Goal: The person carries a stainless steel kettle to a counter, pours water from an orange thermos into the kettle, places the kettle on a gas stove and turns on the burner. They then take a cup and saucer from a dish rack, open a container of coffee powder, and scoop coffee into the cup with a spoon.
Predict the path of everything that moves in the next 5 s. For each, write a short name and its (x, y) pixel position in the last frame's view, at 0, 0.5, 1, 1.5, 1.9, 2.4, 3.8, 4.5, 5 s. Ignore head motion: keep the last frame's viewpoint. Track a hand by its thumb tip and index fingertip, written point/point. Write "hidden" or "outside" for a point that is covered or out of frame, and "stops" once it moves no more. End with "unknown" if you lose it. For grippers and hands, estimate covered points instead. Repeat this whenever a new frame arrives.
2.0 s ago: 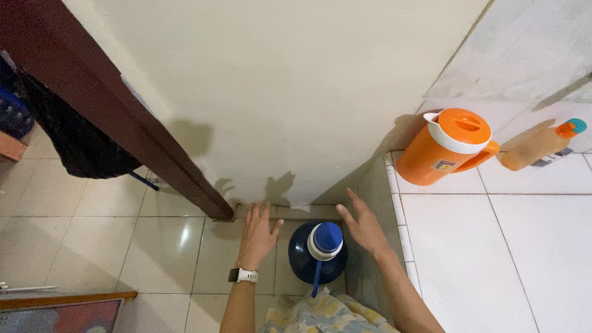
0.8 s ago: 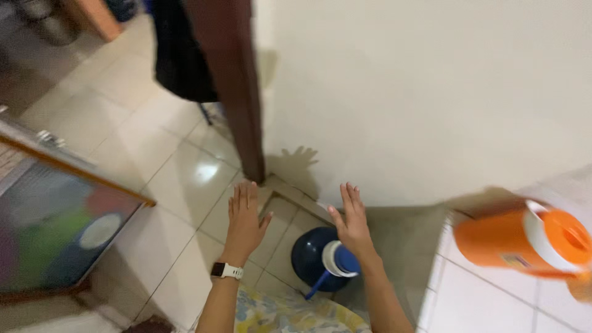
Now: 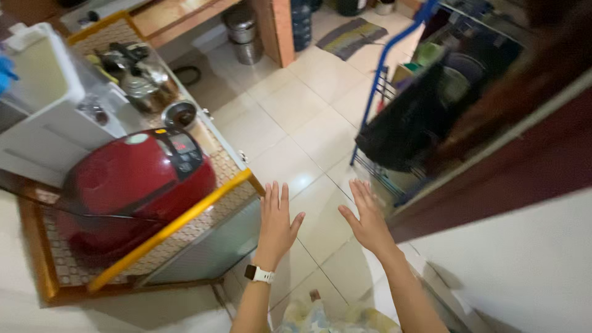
stainless steel kettle with black handle: (148, 90) (148, 90) (148, 90) (148, 90) (137, 74) (132, 63) (131, 60) (129, 65) (136, 75)
steel kettle lid with black knob: (142, 80) (142, 80) (142, 80) (142, 80) (142, 80) (126, 61) (114, 40) (102, 34) (98, 30)
left hand: (303, 213)/(283, 185) (294, 150)/(287, 145) (248, 95)/(243, 97) (145, 46)/(141, 48) (111, 42)/(98, 45) (91, 39)/(79, 42) (90, 35)/(79, 40) (87, 37)/(77, 43) (95, 46)/(90, 58)
right hand: (340, 207)/(353, 181) (314, 139)/(316, 129) (277, 79)/(276, 77) (215, 51)/(213, 50) (145, 41)/(143, 42) (124, 49)/(109, 52) (119, 32)/(108, 43) (103, 33)/(104, 30) (100, 33)/(100, 26)

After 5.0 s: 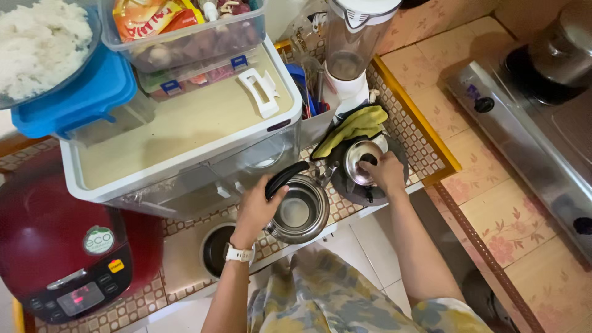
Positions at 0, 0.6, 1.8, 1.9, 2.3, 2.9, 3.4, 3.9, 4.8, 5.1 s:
stainless steel kettle with black handle: (297, 209) (305, 239) outside outside outside outside outside outside outside outside
steel kettle lid with black knob: (364, 162) (365, 185) hidden hidden hidden hidden hidden hidden hidden hidden
left hand: (285, 189)/(274, 179) (284, 267)/(268, 250) unknown
right hand: (360, 164)/(382, 158) (340, 215)/(333, 198) outside outside outside outside outside unknown

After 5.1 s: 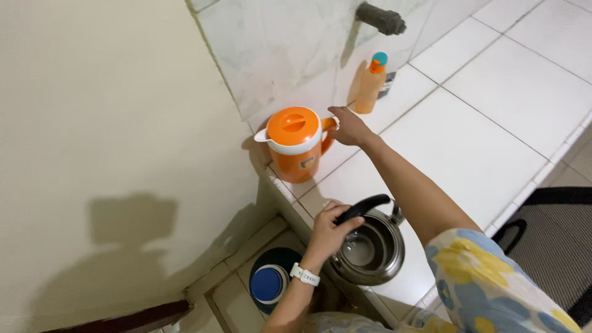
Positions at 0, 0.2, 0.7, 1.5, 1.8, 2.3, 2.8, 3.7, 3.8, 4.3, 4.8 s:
stainless steel kettle with black handle: (366, 246) (364, 245) (363, 251) (360, 256) (358, 258) (358, 263) (359, 267) (350, 269) (350, 268) (356, 270) (361, 254)
orange thermos jug with white rim: (296, 144) (295, 143) (334, 146) (506, 275) (470, 305) (480, 305) (481, 307) (465, 300) (467, 301) (472, 306) (450, 274)
left hand: (362, 220)/(357, 211) (363, 223)/(359, 214) (361, 229)/(358, 215) (355, 228)/(352, 218) (356, 229)/(353, 218) (353, 233)/(350, 224) (355, 238)/(353, 229) (357, 241)/(355, 237) (358, 240)/(356, 237) (364, 242)/(355, 244) (367, 240)/(371, 225)
right hand: (331, 131)/(329, 108) (333, 137)/(328, 130) (372, 156)/(371, 147) (582, 306)/(581, 299) (517, 313)/(510, 294) (491, 299)/(494, 284) (490, 301)/(489, 286) (488, 311)/(486, 293) (488, 311)/(487, 293) (490, 316)/(486, 296) (502, 294)/(500, 276)

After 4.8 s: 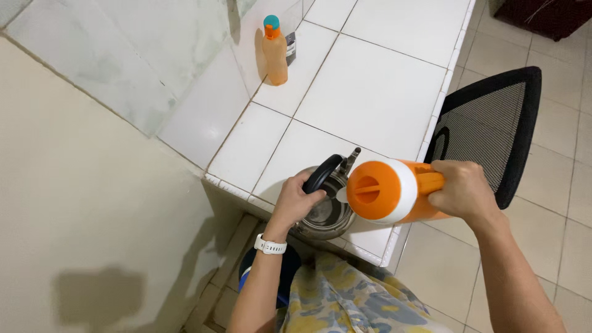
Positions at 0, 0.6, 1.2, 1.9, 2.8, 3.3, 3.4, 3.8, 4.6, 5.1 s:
stainless steel kettle with black handle: (324, 205) (320, 149) (322, 134) (315, 130) outside outside outside outside hidden hidden
orange thermos jug with white rim: (398, 191) (388, 136) (337, 72) (312, 80) (463, 242) hidden hidden hidden hidden hidden
left hand: (325, 191)/(324, 177) (310, 147)/(304, 143) (311, 140)/(300, 136) (305, 135)/(293, 131) outside outside outside outside unknown
right hand: (437, 190)/(432, 177) (433, 133)/(432, 124) (370, 74)/(368, 67) (344, 69)/(342, 58) outside outside outside outside unknown

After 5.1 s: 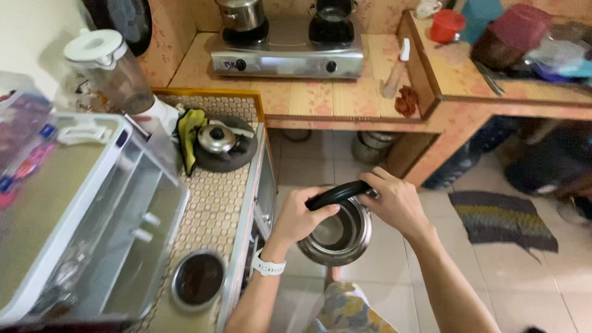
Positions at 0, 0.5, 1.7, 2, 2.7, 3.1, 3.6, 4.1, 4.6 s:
stainless steel kettle with black handle: (335, 228) (342, 95) (282, 34) (285, 31) (282, 40) (284, 32) stops
steel kettle lid with black knob: (216, 137) (216, 137) (216, 137) (216, 137) (216, 137) (216, 137) (207, 110) (282, 33) (284, 55)
left hand: (336, 208)/(336, 192) (340, 89)/(331, 86) (280, 33)/(276, 33) (285, 30)/(278, 26) (300, 64)/(299, 53) (240, 61)/(236, 58) (216, 87)/(204, 88) (285, 24)/(278, 19) (287, 48)/(283, 45)
right hand: (361, 197)/(361, 176) (358, 83)/(355, 71) (293, 28)/(290, 23) (295, 27)/(292, 23) (310, 54)/(305, 49) (298, 43)/(291, 39) (279, 41)/(277, 40) (307, 19)/(307, 18) (317, 28)/(318, 28)

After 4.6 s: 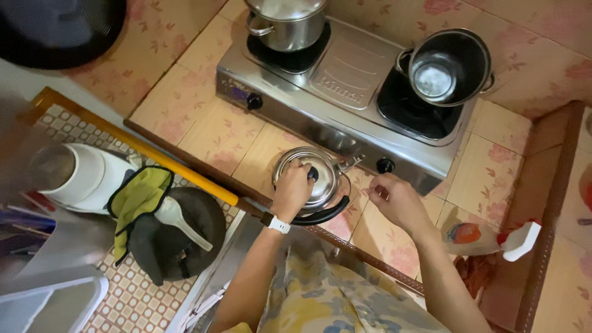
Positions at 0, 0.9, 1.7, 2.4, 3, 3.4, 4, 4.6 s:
yellow-green and grey cloth: (139, 199) (139, 199) (139, 199) (135, 181) (121, 173) (74, 187) (370, 176) (468, 183)
left hand: (312, 181)/(310, 170) (310, 186)/(308, 167) (310, 174)/(310, 156) (155, 194)/(139, 186) (73, 168)/(69, 170) outside/(4, 137) (309, 101)/(304, 77) (466, 165)/(445, 168)
right hand: (370, 191)/(374, 187) (345, 210)/(334, 195) (339, 169)/(335, 151) (268, 173)/(254, 147) (247, 176)/(231, 153) (193, 194)/(181, 154) (418, 160)/(402, 152) (509, 164)/(494, 163)

